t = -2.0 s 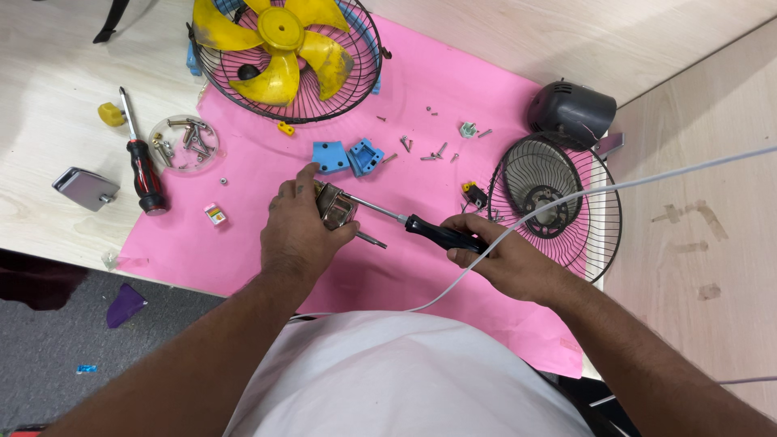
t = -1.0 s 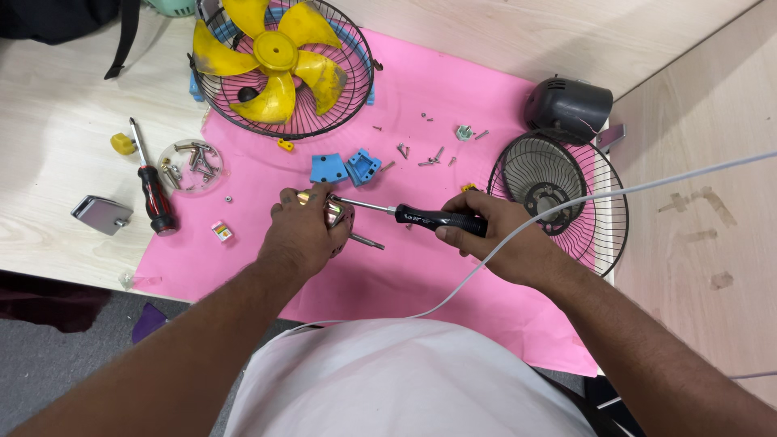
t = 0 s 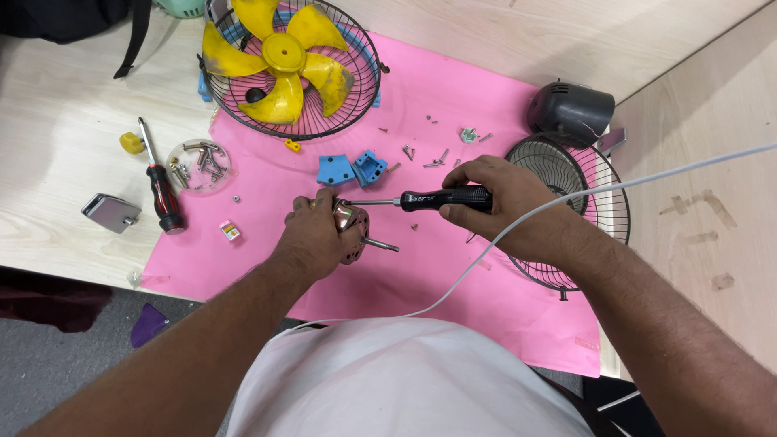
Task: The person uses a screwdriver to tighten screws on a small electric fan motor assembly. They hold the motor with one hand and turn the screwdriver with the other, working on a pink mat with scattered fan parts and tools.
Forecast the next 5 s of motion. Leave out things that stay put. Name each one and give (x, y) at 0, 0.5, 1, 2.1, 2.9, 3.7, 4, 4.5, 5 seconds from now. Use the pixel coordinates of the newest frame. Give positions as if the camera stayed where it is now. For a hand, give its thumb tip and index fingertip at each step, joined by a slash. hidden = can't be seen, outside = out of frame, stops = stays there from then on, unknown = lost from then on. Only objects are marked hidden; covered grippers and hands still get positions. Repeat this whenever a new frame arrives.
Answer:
metal fan motor with shaft: (348, 232) (350, 225) (353, 220) (361, 232) (365, 232) stops
black-handled screwdriver: (416, 200) (417, 193) (420, 188) (422, 191) (428, 192) (434, 196) (442, 194) stops
left hand: (361, 233)/(328, 198) (362, 229)/(331, 190) (364, 222)/(344, 184) (368, 230)/(349, 197) (378, 230)/(356, 198) (373, 240)/(361, 201) stops
right hand: (446, 217)/(451, 188) (444, 202)/(451, 166) (447, 204)/(451, 162) (457, 208)/(456, 168) (453, 195)/(457, 181) (457, 211)/(469, 183) (461, 208)/(469, 177) (468, 207)/(479, 185) (464, 204)/(472, 185)

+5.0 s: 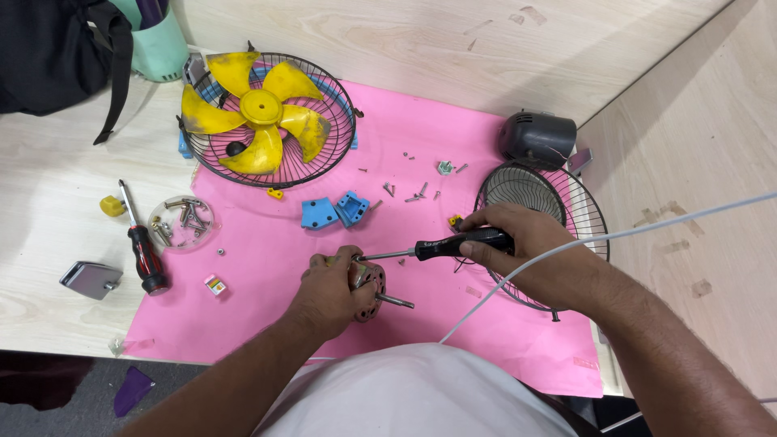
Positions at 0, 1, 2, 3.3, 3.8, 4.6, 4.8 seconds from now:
black-handled screwdriver: (435, 249) (431, 237) stops
right hand: (459, 252)/(464, 231) (468, 239)/(467, 213) (464, 231)/(468, 212) (493, 204)/(444, 206) (495, 195)/(465, 203) (496, 204)/(466, 204) (497, 209)/(477, 211)

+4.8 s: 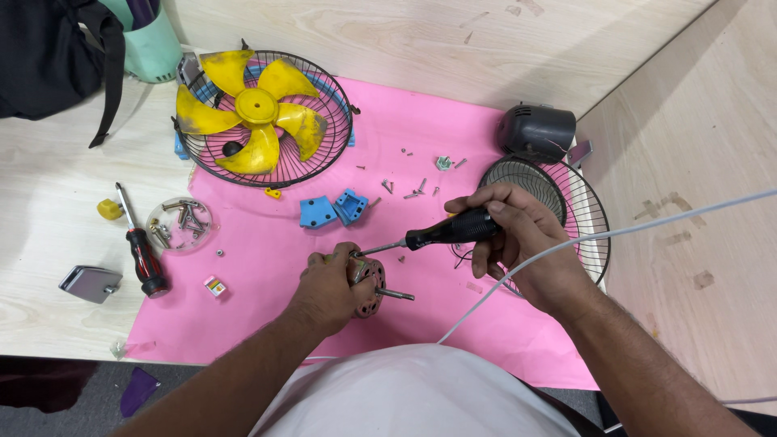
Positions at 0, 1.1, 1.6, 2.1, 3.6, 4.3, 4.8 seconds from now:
right hand: (496, 204)/(475, 207) (498, 199)/(460, 207) (504, 207)/(459, 205) (502, 205)/(468, 205) (499, 201)/(458, 203) (504, 210)/(471, 211) (503, 208)/(470, 207)

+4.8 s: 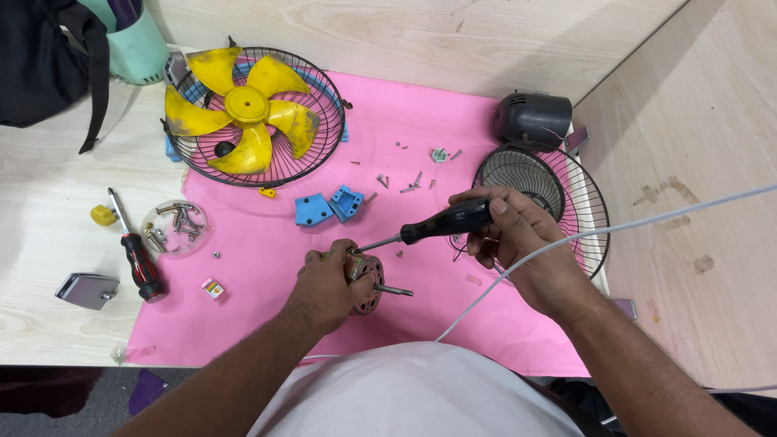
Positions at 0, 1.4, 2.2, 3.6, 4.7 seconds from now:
black-handled screwdriver: (421, 229) (428, 240) (434, 238) (443, 245) (443, 252)
right hand: (497, 199)/(464, 199) (506, 232)/(474, 225) (510, 221)/(480, 217) (480, 258)/(483, 230) (476, 266)/(480, 235)

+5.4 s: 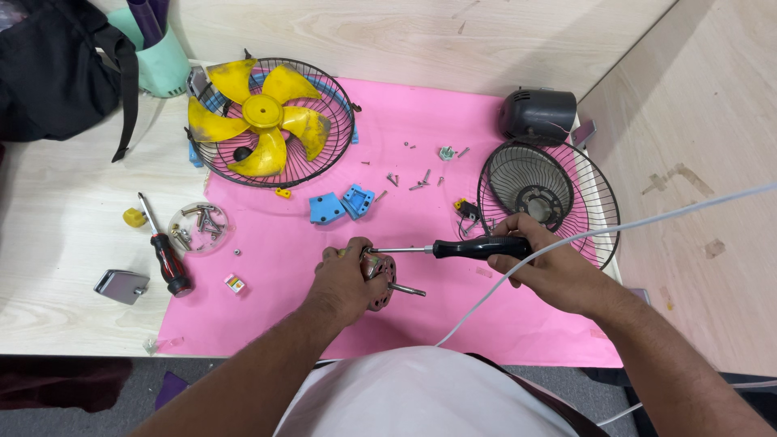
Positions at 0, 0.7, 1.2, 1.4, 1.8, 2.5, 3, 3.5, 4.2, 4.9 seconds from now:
black-handled screwdriver: (450, 249) (454, 250) (450, 250) (445, 247) (443, 250) (436, 249) (433, 244) (418, 235) (396, 238) (369, 237)
left hand: (385, 285)/(368, 245) (387, 288)/(368, 250) (387, 283)/(369, 254) (389, 280)/(368, 252) (388, 282)/(369, 251) (384, 283)/(365, 250) (381, 285)/(362, 251) (377, 283)/(356, 246) (368, 268)/(344, 264) (359, 272)/(333, 268)
right hand: (489, 261)/(493, 243) (492, 249)/(494, 248) (482, 243)/(500, 249) (481, 254)/(486, 220) (476, 251)/(484, 235) (470, 241)/(472, 224) (463, 247)/(473, 229) (444, 242)/(453, 206) (422, 248)/(429, 208) (389, 250)/(389, 208)

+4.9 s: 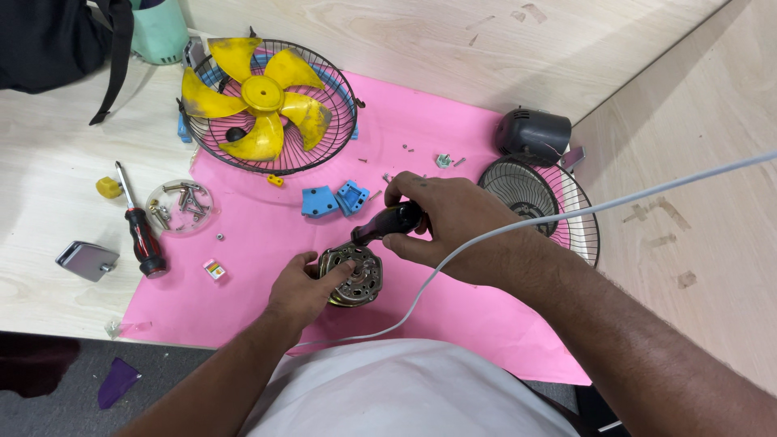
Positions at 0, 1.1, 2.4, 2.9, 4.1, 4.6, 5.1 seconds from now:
black-handled screwdriver: (373, 229) (401, 227) (397, 258) (380, 268) stops
left hand: (349, 265)/(321, 259) (331, 287)/(319, 261) (342, 269)/(329, 242) (339, 267)/(333, 248) stops
right hand: (392, 245)/(395, 202) (400, 232)/(406, 205) (404, 277)/(408, 243) (406, 279)/(368, 229) (395, 249)/(366, 253) (397, 254)/(372, 241) (391, 257)/(375, 250)

